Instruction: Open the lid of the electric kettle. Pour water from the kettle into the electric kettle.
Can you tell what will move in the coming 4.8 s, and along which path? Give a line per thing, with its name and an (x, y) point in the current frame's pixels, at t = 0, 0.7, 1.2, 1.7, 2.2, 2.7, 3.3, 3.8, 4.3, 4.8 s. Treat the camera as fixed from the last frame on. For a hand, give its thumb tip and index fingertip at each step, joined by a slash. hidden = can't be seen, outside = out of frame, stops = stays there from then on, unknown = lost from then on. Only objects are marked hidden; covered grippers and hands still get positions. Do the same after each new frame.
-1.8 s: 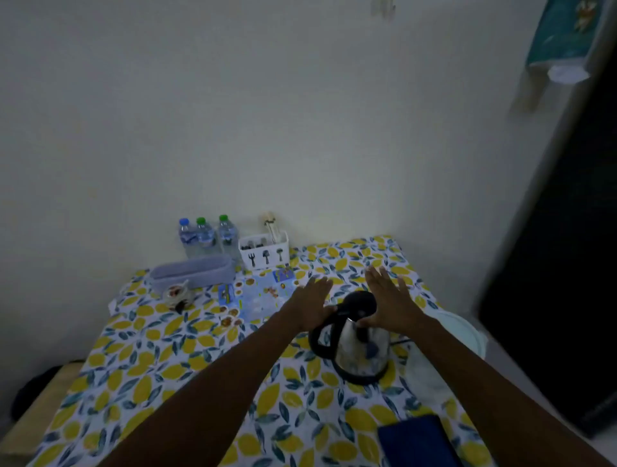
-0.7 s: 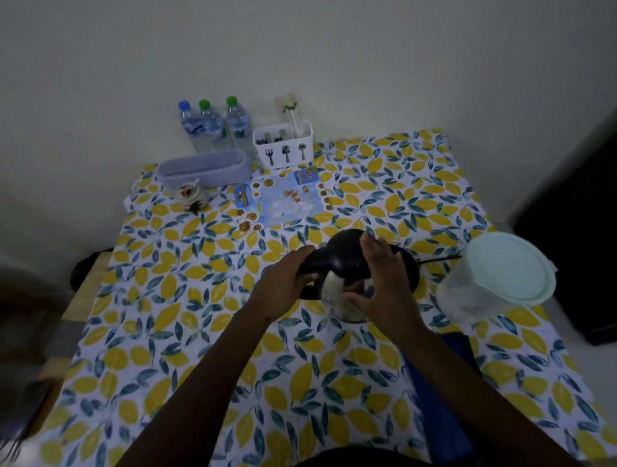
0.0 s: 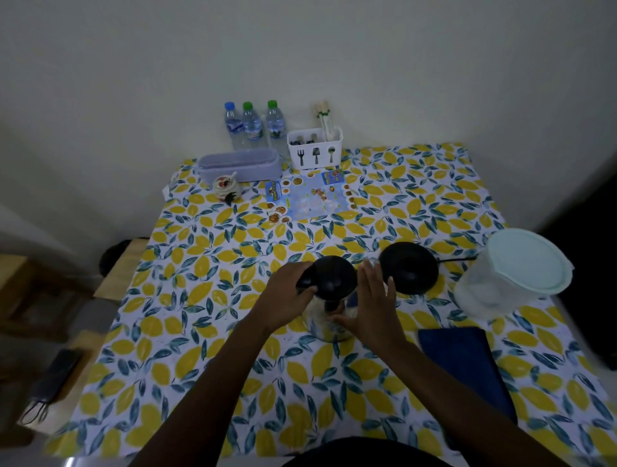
clear plastic pitcher with mint lid: (511, 275) (511, 275) (511, 275) (511, 275) (511, 275) (509, 275) (495, 280) (411, 257) (397, 247) (395, 245)
left hand: (315, 286)/(311, 263) (309, 265)/(309, 252) (259, 269)/(250, 250) (411, 290)/(415, 261) (530, 284)/(526, 257) (535, 304)/(544, 254) (520, 309)/(538, 259) (439, 287)/(432, 228) (412, 276)/(390, 221) (408, 273)/(377, 222)
right hand: (328, 317)/(361, 270) (332, 320)/(360, 272) (338, 321)/(364, 274) (448, 320)/(487, 288) (579, 285)/(589, 270) (553, 250)/(545, 281) (532, 264)/(550, 285) (438, 215)/(450, 239) (403, 205)/(420, 216) (391, 204)/(422, 209)

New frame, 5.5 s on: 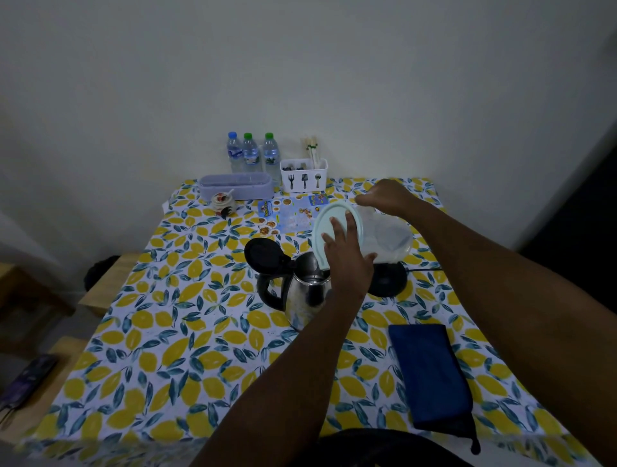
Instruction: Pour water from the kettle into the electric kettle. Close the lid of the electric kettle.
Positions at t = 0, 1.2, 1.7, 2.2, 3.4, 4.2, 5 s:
clear plastic pitcher with mint lid: (364, 237) (365, 237) (365, 236) (373, 245) (458, 262) (465, 266) (465, 266)
left hand: (375, 254)/(346, 215) (375, 253)/(341, 216) (374, 255)/(341, 216) (380, 268)/(362, 224) (467, 281)/(483, 255) (409, 286)/(412, 267) (275, 265)/(254, 241)
right hand: (359, 203)/(380, 203) (352, 203)/(375, 202) (353, 202)/(375, 205) (375, 214)/(395, 219) (493, 250)/(489, 260) (453, 289)/(482, 263) (330, 309)/(352, 274)

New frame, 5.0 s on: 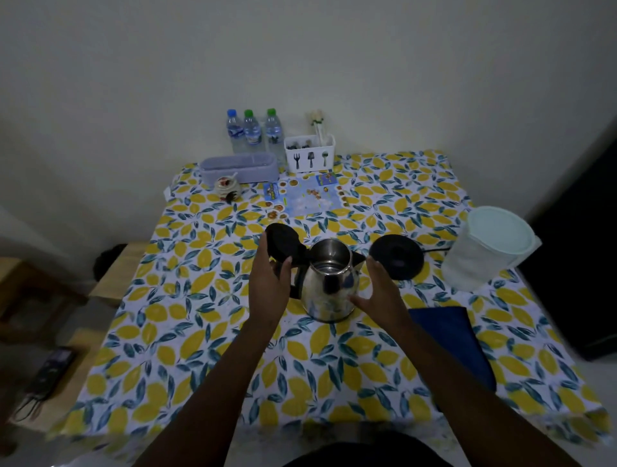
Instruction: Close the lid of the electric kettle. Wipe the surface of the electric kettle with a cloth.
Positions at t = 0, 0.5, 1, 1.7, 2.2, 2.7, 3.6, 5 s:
steel electric kettle with black lid and handle: (329, 283) (337, 283) (327, 281) (327, 281) (327, 281) (311, 287) (332, 283) (331, 279)
dark blue cloth: (456, 345) (456, 345) (456, 345) (449, 343) (365, 246) (326, 252) (364, 248) (337, 298)
left hand: (291, 257)/(268, 232) (350, 279)/(346, 252) (387, 317)/(388, 291) (402, 337)/(401, 317) (318, 266)/(321, 259) (292, 258)/(289, 258) (333, 264)/(319, 237) (332, 268)/(320, 239)
right hand: (349, 297)/(370, 260) (388, 318)/(407, 288) (420, 344)/(434, 317) (441, 343)/(437, 326) (362, 233)/(358, 215) (307, 263)/(313, 245) (346, 232)/(340, 230) (343, 288)/(361, 285)

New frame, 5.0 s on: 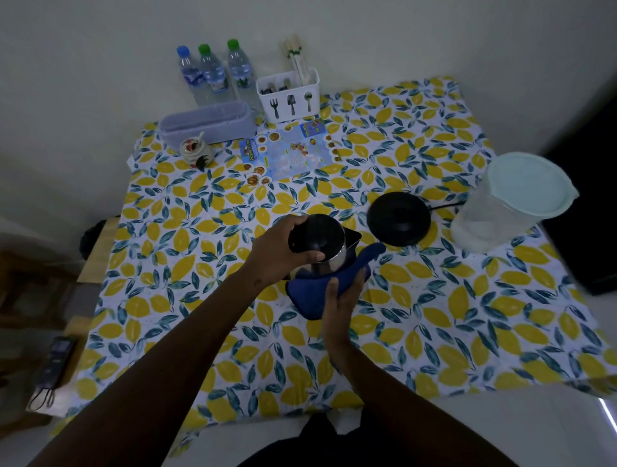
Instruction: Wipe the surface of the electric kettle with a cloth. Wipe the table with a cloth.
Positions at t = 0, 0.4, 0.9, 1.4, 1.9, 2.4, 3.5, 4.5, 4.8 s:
steel electric kettle with black lid and handle: (324, 258) (320, 261) (323, 260) (322, 263) (320, 249) (315, 199) stops
dark blue cloth: (330, 287) (350, 261) (363, 254) (355, 287) (379, 287) (379, 276) (344, 299) (334, 291) (352, 332)
left hand: (322, 254)/(304, 217) (321, 255)/(304, 216) (321, 254)/(304, 216) (315, 263)/(300, 220) (283, 239)/(278, 233) (286, 197)/(280, 197) (272, 332)/(261, 306) (276, 336)/(264, 308) (294, 343)/(284, 315)
right hand: (337, 275)/(359, 263) (361, 218)/(339, 227) (333, 214)/(323, 218) (367, 264)/(362, 261) (378, 274)/(379, 267) (368, 268)/(371, 250) (341, 315)/(329, 293) (324, 297)/(316, 273) (357, 349)/(341, 327)

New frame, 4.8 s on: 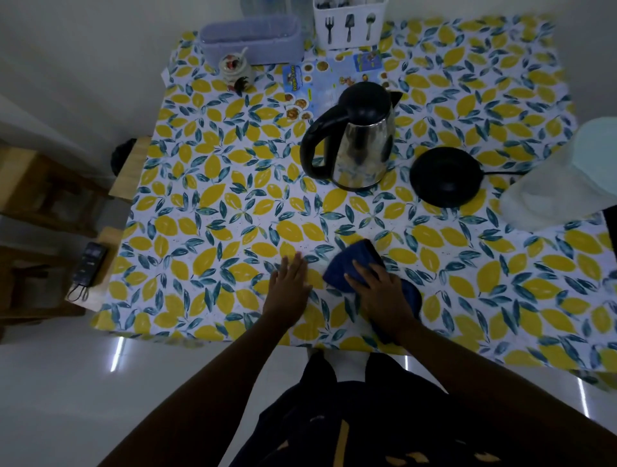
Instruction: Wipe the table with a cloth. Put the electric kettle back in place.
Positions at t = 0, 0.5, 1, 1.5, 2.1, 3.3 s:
steel electric kettle with black lid and handle: (362, 140) (362, 140) (362, 140) (362, 140) (359, 141) (463, 145)
dark blue cloth: (370, 285) (467, 288) stops
left hand: (311, 285)/(305, 258) (385, 293)/(385, 261) (374, 262)/(370, 232) (323, 158)/(314, 124) (316, 143)/(315, 141) (426, 127)/(425, 120)
right hand: (372, 302)/(360, 279) (436, 288)/(453, 263) (414, 248)/(424, 220) (358, 154)/(376, 94) (358, 149)/(366, 90) (465, 147)/(504, 85)

